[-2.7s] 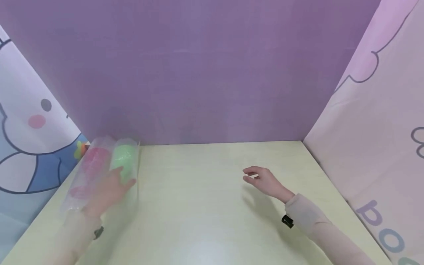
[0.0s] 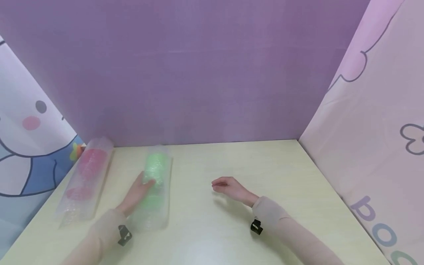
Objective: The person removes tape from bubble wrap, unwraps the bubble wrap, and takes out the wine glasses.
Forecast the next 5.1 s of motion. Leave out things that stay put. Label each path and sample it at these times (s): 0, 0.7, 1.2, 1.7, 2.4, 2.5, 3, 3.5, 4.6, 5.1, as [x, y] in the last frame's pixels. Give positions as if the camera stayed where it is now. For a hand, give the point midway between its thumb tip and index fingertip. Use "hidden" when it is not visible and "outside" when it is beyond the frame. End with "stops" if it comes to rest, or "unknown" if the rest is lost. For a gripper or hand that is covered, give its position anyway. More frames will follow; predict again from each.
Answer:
green plastic wine glass: [155, 177] [169, 181] [173, 181] [182, 181] [199, 181] [201, 181] [205, 182] [206, 182] [205, 182] hidden
clear bubble wrap sheet: [154, 187] [168, 191] [171, 191] [181, 191] [199, 193] [201, 193] [206, 194] [207, 195] [206, 195] hidden
left hand: [145, 175] [159, 178] [164, 178] [173, 179] [190, 182] [191, 182] [195, 182] [206, 174] [207, 178] unknown
right hand: [211, 185] [185, 178] [176, 179] [186, 180] [204, 181] [206, 181] stops

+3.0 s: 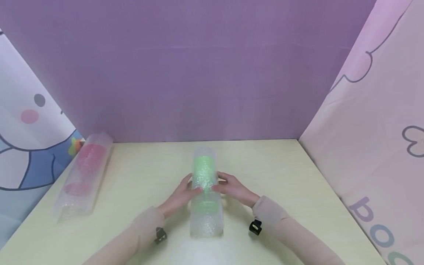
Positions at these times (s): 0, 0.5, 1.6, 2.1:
left hand: [195, 179] [206, 172] [207, 176] unknown

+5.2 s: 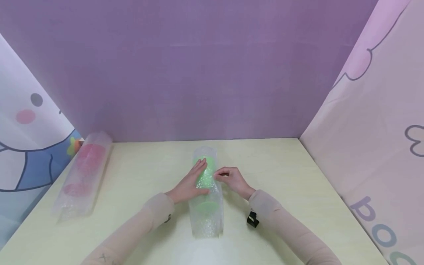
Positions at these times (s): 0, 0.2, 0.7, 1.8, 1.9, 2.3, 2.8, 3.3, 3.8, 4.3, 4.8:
right hand: [213, 177] [212, 176] [212, 176] [212, 176] [212, 176] [213, 177] [221, 179] [230, 179] [229, 170] [221, 188] [217, 185]

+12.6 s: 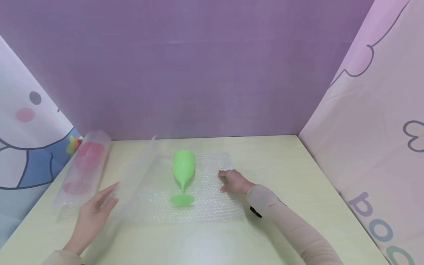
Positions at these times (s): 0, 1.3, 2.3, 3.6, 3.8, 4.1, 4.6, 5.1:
left hand: [115, 190] [110, 204] [144, 188] stops

